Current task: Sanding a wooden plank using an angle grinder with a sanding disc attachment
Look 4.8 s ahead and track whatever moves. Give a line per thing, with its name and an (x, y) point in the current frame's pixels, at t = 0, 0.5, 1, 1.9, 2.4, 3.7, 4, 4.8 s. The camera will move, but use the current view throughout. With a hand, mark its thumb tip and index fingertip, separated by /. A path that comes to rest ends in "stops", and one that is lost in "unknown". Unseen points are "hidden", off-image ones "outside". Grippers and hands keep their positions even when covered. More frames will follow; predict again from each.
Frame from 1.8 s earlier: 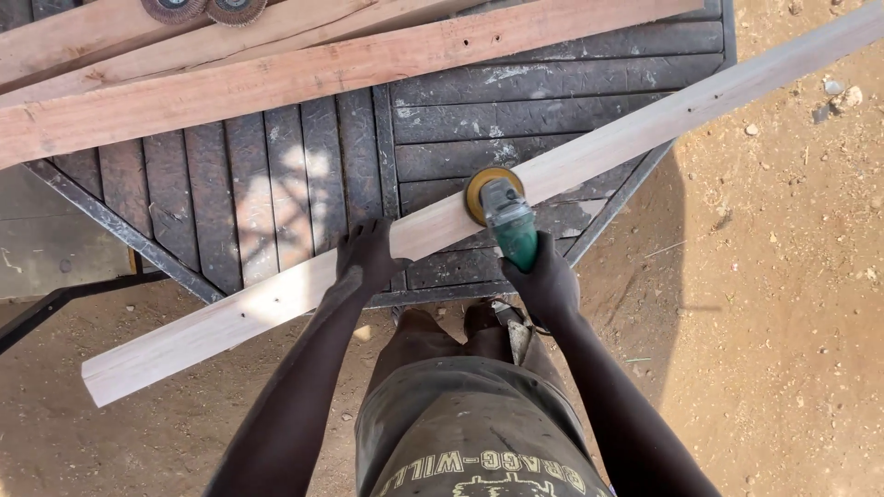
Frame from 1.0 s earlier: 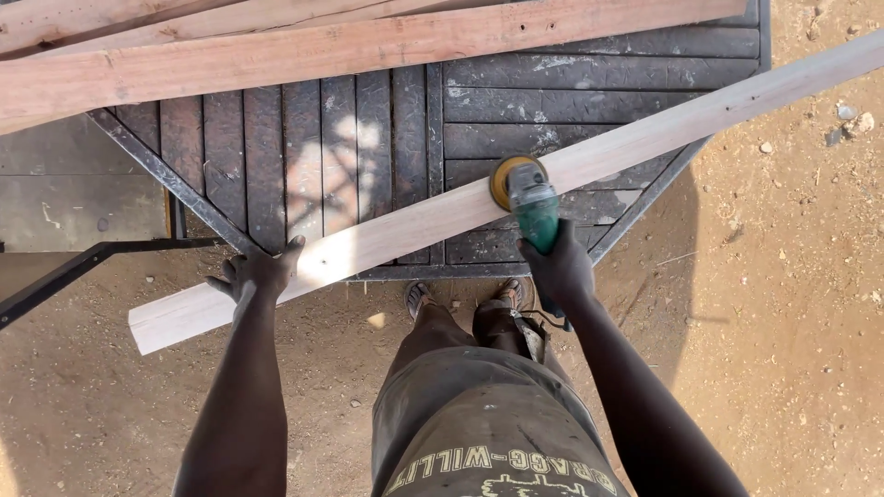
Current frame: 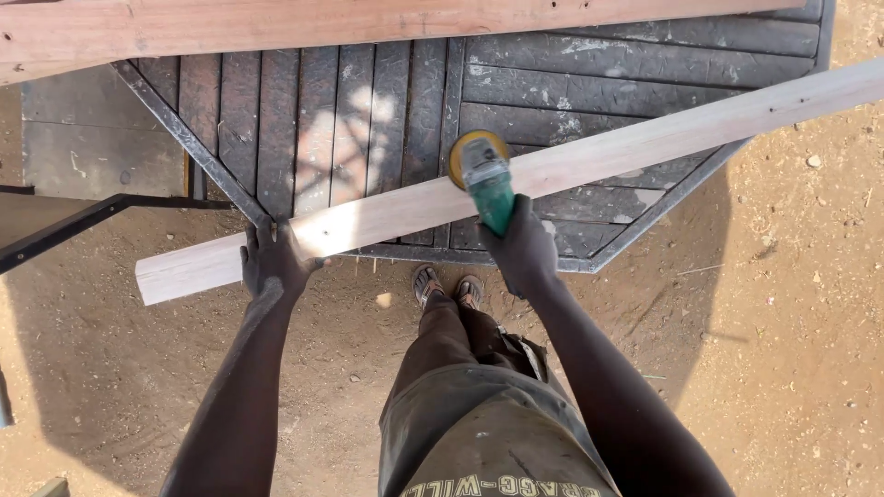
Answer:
green angle grinder: (490, 191) (568, 198) (369, 235) (130, 317) (350, 285) (106, 300) (127, 300) (116, 321)
long pale wooden plank: (564, 166) (588, 169) (393, 227) (308, 241) (409, 210) (522, 153) stops
left hand: (324, 262)/(280, 214) (321, 261)/(281, 217) (152, 245)/(140, 250) (88, 298)/(159, 276) (147, 258)/(164, 261) (156, 320)/(228, 313) (181, 321)/(225, 311) (185, 333)/(223, 318)
right hand: (475, 229)/(510, 211) (546, 230)/(582, 221) (348, 269)/(394, 257) (136, 357)/(168, 313) (322, 313)/(374, 301) (115, 344)/(149, 307) (125, 349)/(161, 314) (113, 370)/(154, 329)

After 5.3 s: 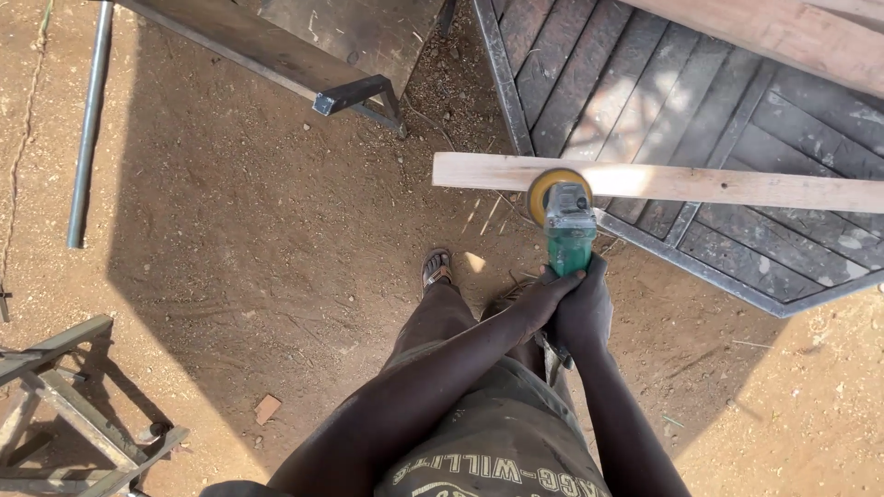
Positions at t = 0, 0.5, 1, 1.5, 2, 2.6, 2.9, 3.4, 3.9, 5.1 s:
green angle grinder: (569, 231) (533, 210) (524, 206) (716, 234) (782, 235) (553, 223) (658, 215) (821, 232) (722, 226) (744, 229)
left hand: (604, 266)/(585, 263) (579, 243)/(562, 248) (572, 224)/(534, 226) (747, 265)/(698, 260) (822, 270)/(752, 270) (582, 233)/(577, 238) (665, 227)/(642, 230) (875, 273)/(795, 277) (774, 258)/(698, 245) (802, 244)/(707, 236)
right hand: (545, 270)/(584, 258) (514, 248)/(550, 235) (532, 250)/(549, 227) (709, 272)/(724, 262) (759, 265)/(780, 267) (584, 249)/(583, 239) (677, 250)/(674, 247) (799, 266)/(816, 263) (709, 263)/(727, 259) (762, 264)/(759, 251)

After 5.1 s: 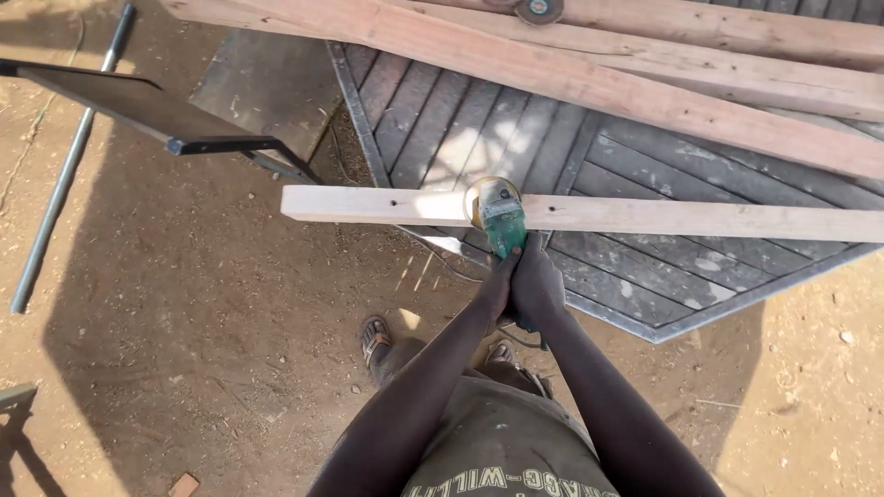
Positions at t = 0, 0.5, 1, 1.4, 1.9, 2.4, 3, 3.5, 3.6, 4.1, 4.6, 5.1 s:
green angle grinder: (503, 222) (753, 247) (579, 242) (671, 243) (641, 226) (386, 229) (610, 208) (875, 236) (874, 238) (637, 240) (732, 232) outside
left hand: (545, 230)/(511, 244) (788, 272)/(728, 287) (598, 264)/(562, 270) (695, 270)/(646, 278) (676, 244)/(626, 254) (432, 230)/(426, 249) (668, 211)/(612, 228) outside/(832, 268) outside/(831, 276) (764, 248)/(677, 260) (765, 245)/(696, 257) outside/(834, 293)
right hand: (519, 252)/(526, 244) (755, 281)/(756, 280) (595, 271)/(599, 259) (679, 282)/(683, 271) (647, 263)/(653, 256) (409, 255)/(418, 245) (636, 221)/(639, 219) (870, 265)/(877, 260) (877, 273)/(880, 267) (661, 266)/(659, 255) (748, 263)/(748, 259) (874, 292)/outside

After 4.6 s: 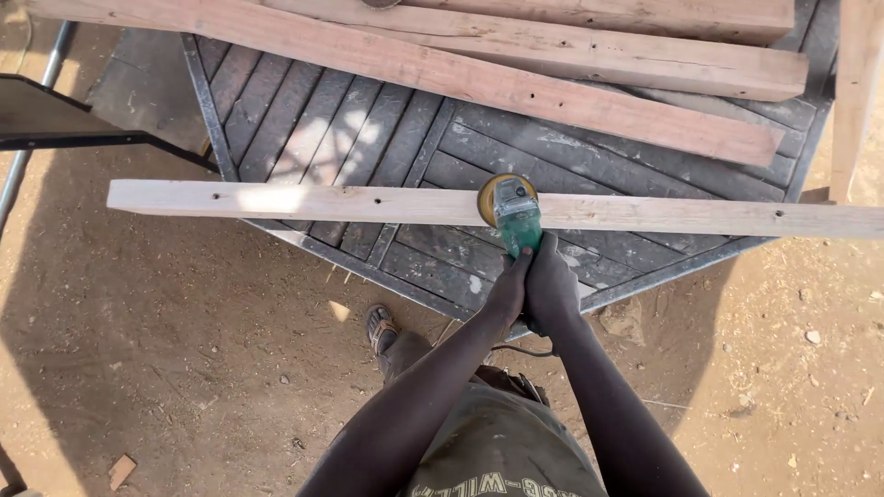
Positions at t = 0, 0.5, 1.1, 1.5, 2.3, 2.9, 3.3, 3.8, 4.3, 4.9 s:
green angle grinder: (517, 221) (689, 247) (399, 236) (368, 248) (734, 260) (537, 245) (475, 247) (715, 235) (813, 249) (443, 240)
left hand: (544, 235)/(518, 247) (712, 276)/(668, 287) (441, 239)/(433, 255) (412, 250)/(413, 264) (761, 289)/(710, 299) (567, 262)/(543, 270) (499, 252)/(489, 263) (754, 258)/(699, 274) (836, 276)/(776, 293) (489, 248)/(479, 262)
right hand: (526, 254)/(538, 250) (673, 286)/(694, 280) (414, 266)/(427, 254) (386, 272)/(404, 260) (735, 304)/(746, 291) (550, 277)/(558, 269) (493, 273)/(502, 262) (719, 276)/(730, 267) (805, 288)/(821, 284) (480, 268)/(476, 250)

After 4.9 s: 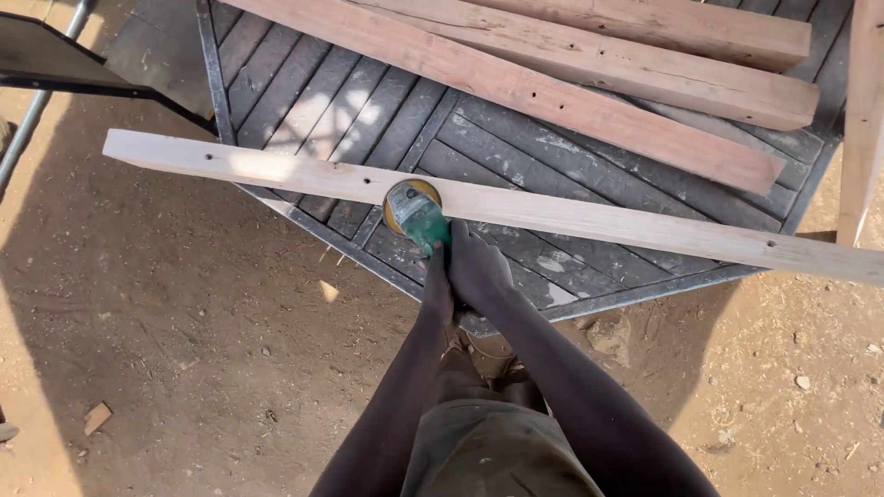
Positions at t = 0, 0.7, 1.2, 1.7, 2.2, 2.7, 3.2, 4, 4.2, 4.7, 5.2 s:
green angle grinder: (421, 221) (684, 241) outside (872, 275) (778, 255) outside outside outside outside outside outside
long pale wooden plank: (479, 203) (479, 203) (475, 200) (472, 202) (483, 201) (551, 193) (598, 191) (604, 191) (605, 192) (616, 190) (616, 192)
left hand: (468, 235)/(460, 252) (637, 265)/(608, 295) (565, 235)/(546, 209) (567, 238)/(536, 208) (589, 241)/(554, 211) (710, 205)/(681, 216) (723, 202)/(695, 213) (719, 206)/(700, 211) (719, 206)/(700, 212) (727, 205)/(709, 207) (724, 207)/(709, 209)
right hand: (454, 253)/(454, 236) (671, 274)/(698, 265) (862, 313)/outside (841, 290)/(871, 306) (765, 285)/(792, 281) outside outside outside outside outside outside

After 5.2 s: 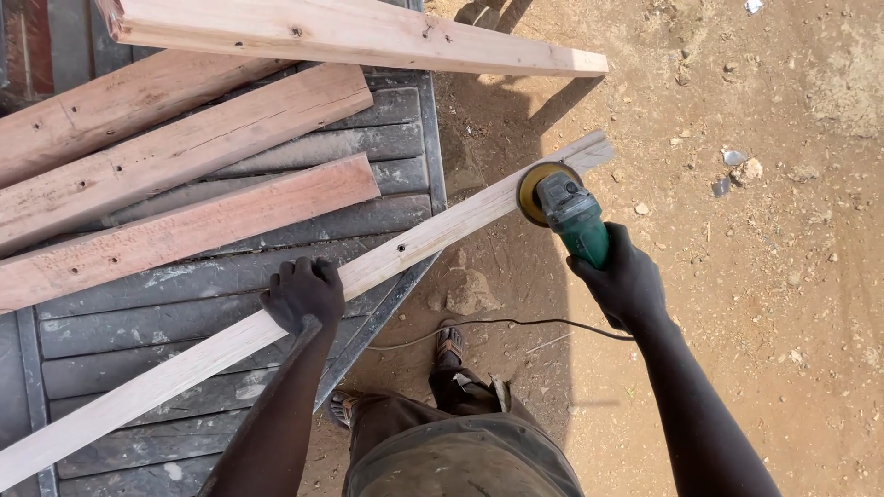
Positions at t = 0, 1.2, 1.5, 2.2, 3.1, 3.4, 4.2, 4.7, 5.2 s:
green angle grinder: (575, 221) (524, 230) (510, 248) (452, 258) (544, 209) (481, 237) (591, 207) (654, 181) (565, 223)
right hand: (575, 264)/(605, 235) (517, 273)/(550, 251) (507, 291)/(540, 260) (460, 304)/(485, 263) (535, 248)/(570, 230) (491, 286)/(515, 245) (578, 246)/(614, 234) (634, 209)/(666, 212) (555, 264)/(592, 243)

